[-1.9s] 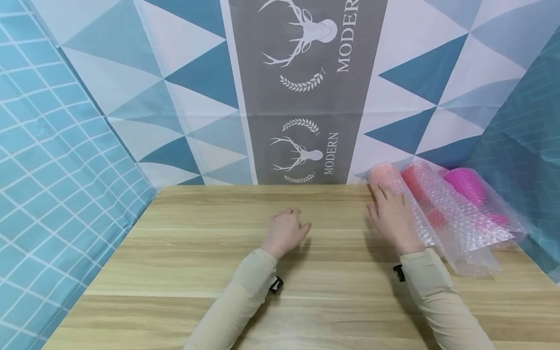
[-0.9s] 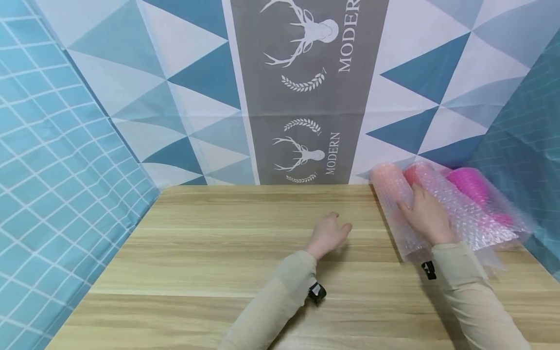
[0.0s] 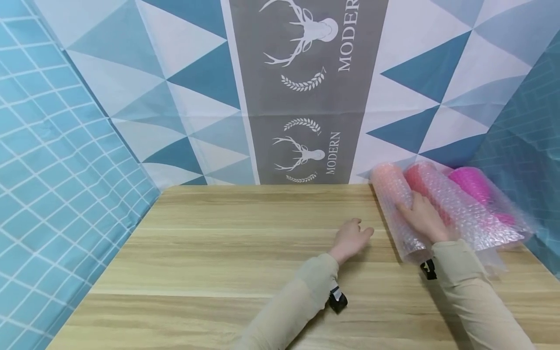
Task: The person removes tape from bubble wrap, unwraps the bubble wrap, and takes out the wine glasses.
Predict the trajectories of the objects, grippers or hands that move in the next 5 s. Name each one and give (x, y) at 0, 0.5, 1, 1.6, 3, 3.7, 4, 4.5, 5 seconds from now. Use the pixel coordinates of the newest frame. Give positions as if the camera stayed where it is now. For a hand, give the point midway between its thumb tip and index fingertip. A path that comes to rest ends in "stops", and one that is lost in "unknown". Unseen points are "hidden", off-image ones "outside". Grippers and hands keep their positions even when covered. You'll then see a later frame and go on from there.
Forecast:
orange wine glass: (397, 194) (396, 196) (395, 197) (389, 199) (353, 211) (338, 213) (331, 217) (325, 222) (319, 227)
clear bubble wrap sheet: (403, 215) (401, 215) (398, 215) (392, 219) (355, 235) (339, 241) (334, 247) (328, 254) (322, 263)
left hand: (364, 225) (381, 229) (386, 231) (378, 230) (338, 223) (323, 226) (318, 230) (312, 240) (306, 248)
right hand: (404, 197) (405, 197) (404, 200) (395, 198) (359, 219) (345, 225) (340, 229) (331, 230) (323, 239)

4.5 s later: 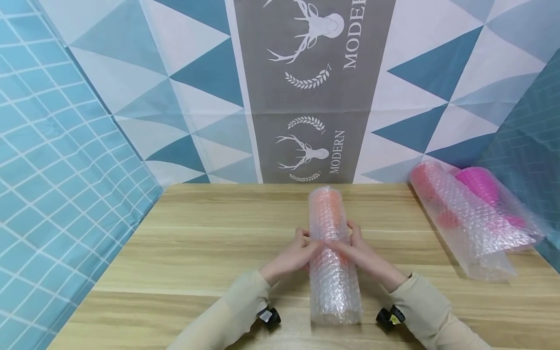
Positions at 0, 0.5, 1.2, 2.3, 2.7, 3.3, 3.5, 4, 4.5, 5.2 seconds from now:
orange wine glass: (329, 224) (323, 228) (319, 233) (319, 234) (318, 234) (318, 235) (318, 234) (318, 235) (315, 236) (313, 236)
clear bubble wrap sheet: (332, 256) (326, 264) (320, 272) (319, 274) (318, 274) stops
left hand: (315, 241) (309, 249) (303, 256) (312, 212) (311, 213) (306, 213) (303, 210) (304, 208) (300, 206) (291, 207)
right hand: (335, 231) (327, 240) (320, 246) (318, 246) (323, 224) (317, 224) stops

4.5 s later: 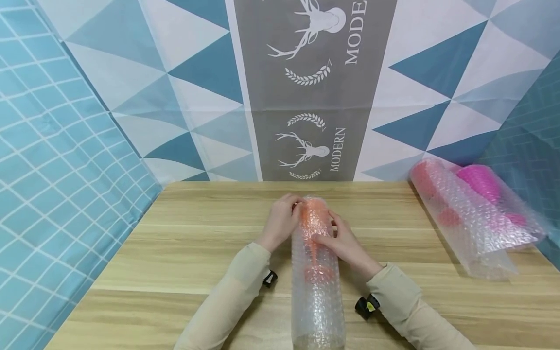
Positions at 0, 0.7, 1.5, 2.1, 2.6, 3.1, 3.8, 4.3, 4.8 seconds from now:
orange wine glass: (315, 234) (313, 234) (315, 236) (318, 236) (320, 236) (319, 236) (323, 235) (328, 235) (332, 235)
clear bubble wrap sheet: (316, 274) (314, 273) (311, 271) (309, 271) (307, 271) (304, 271) (306, 268) stops
left hand: (300, 204) (292, 205) (277, 203) (272, 204) (267, 204) (264, 203) (260, 201) (258, 198) (255, 198)
right hand: (318, 222) (314, 222) (308, 228) (312, 225) (311, 216) (310, 218) (325, 219) (336, 218) (343, 215)

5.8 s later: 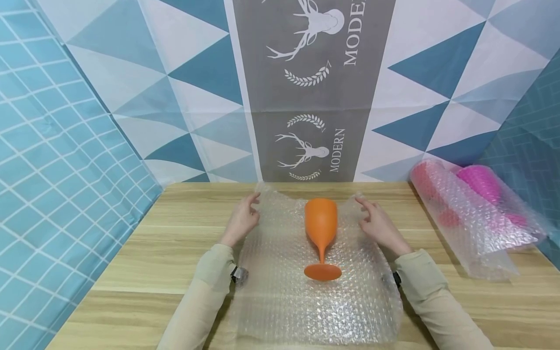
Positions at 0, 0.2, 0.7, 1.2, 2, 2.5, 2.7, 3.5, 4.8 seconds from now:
orange wine glass: (321, 236) (313, 236) (304, 236) (306, 236) (301, 236) stops
left hand: (252, 203) (251, 205) (249, 210) (247, 212) (247, 220) (247, 213) (244, 205) (279, 184) (299, 206)
right hand: (357, 210) (360, 210) (364, 214) (365, 216) (367, 217) (367, 221) (367, 222) (364, 224) (366, 226)

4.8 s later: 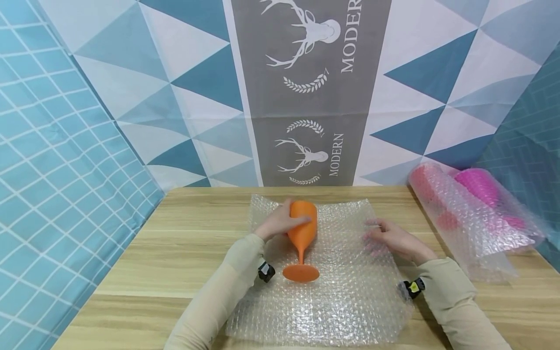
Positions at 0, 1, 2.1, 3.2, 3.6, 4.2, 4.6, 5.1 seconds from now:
orange wine glass: (302, 238) (282, 213) (248, 194) (217, 186) (208, 187) (199, 189) (190, 191) (186, 191)
left hand: (299, 209) (268, 192) (227, 175) (195, 172) (189, 175) (181, 176) (174, 180) (171, 181)

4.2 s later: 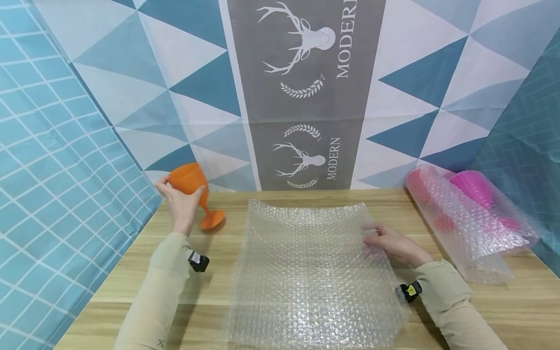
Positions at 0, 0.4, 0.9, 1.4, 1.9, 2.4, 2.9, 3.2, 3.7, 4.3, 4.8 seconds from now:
orange wine glass: (197, 193) (188, 195) (184, 196) stops
left hand: (179, 180) (172, 184) (169, 186) (168, 186) (169, 187) (168, 187) (166, 183) (174, 175) (195, 170) (226, 171) (243, 181)
right hand: (360, 235) (360, 235) (359, 235) (359, 236) (358, 236) (359, 236) (363, 231) (369, 227) (379, 218) (395, 213) (407, 210)

